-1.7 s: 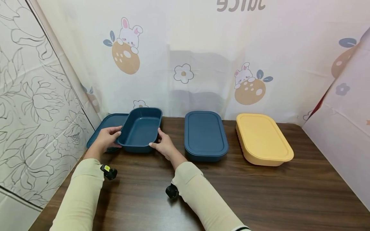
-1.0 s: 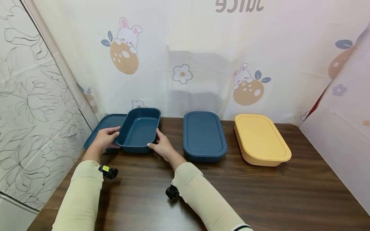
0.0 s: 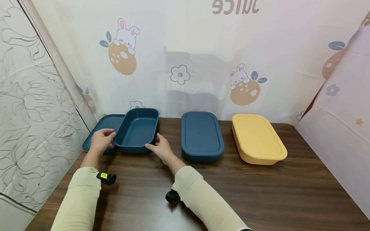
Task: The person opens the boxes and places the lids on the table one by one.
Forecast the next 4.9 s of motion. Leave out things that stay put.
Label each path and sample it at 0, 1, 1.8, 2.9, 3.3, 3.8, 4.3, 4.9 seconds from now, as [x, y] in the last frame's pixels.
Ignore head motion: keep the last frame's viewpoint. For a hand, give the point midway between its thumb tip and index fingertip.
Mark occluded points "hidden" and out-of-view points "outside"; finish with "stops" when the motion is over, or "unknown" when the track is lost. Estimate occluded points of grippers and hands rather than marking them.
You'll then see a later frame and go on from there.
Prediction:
left hand: [119, 132] [119, 143] [129, 152] [141, 159] [147, 160] [157, 161] [164, 162] [172, 161]
right hand: [157, 139] [160, 148] [162, 156] [174, 163] [180, 164] [190, 163] [199, 161] [210, 159]

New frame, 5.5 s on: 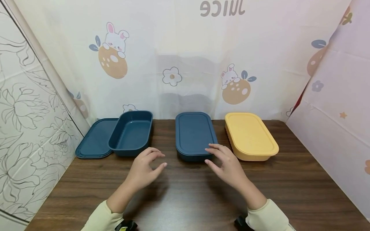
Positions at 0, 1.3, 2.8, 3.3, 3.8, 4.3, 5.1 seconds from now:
dark blue box: [196, 143] [196, 143] [196, 143] [197, 143] [199, 143] [201, 145] [204, 148]
dark blue lid: [195, 133] [195, 133] [196, 133] [196, 133] [198, 134] [200, 136] [203, 138]
left hand: [171, 162] [178, 154] [186, 143] [187, 143] [189, 143] [191, 145] [193, 148]
right hand: [211, 157] [219, 151] [222, 143] [221, 143] [224, 145] [226, 147] [230, 150]

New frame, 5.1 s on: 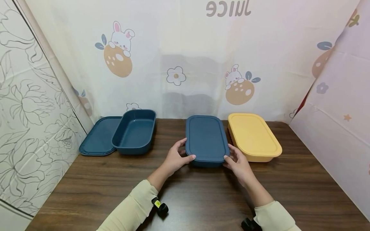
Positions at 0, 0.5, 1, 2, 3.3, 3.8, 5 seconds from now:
dark blue box: [207, 148] [208, 149] [210, 150] [213, 153] [214, 156] stops
dark blue lid: [206, 138] [208, 140] [210, 141] [213, 144] [214, 147] stops
left hand: [196, 148] [197, 149] [198, 150] [202, 153] [203, 157] [203, 160] [201, 153]
right hand: [233, 150] [234, 152] [236, 154] [240, 157] [241, 162] [242, 164] [244, 158]

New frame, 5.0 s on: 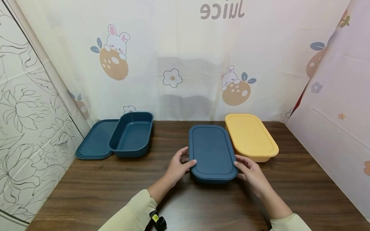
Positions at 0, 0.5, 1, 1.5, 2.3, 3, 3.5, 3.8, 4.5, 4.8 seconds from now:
left hand: [198, 154] [197, 151] [197, 153] [197, 155] [197, 156] [198, 155] [200, 157] [200, 159] [199, 160] [201, 164]
right hand: [241, 159] [240, 157] [240, 160] [240, 162] [241, 162] [239, 173] stops

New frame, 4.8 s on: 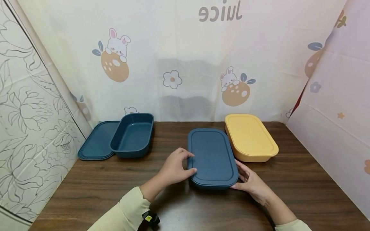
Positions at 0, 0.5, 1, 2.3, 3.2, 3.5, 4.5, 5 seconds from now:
left hand: [201, 164] [206, 170] [212, 176] [216, 185] [217, 186] [216, 186] [218, 183] [219, 182]

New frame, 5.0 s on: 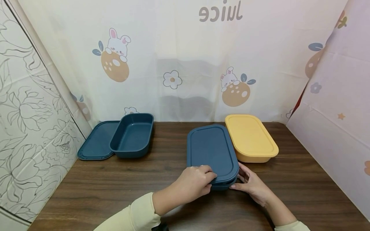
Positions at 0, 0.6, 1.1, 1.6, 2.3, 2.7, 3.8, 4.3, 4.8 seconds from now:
dark blue lid: [212, 153] [211, 152] [211, 152] [210, 151] [208, 150] [208, 149] [205, 147] [204, 145] [202, 145]
left hand: [219, 183] [218, 182] [217, 182] [215, 182] [212, 180] [211, 179] [208, 177] [206, 176] [205, 175]

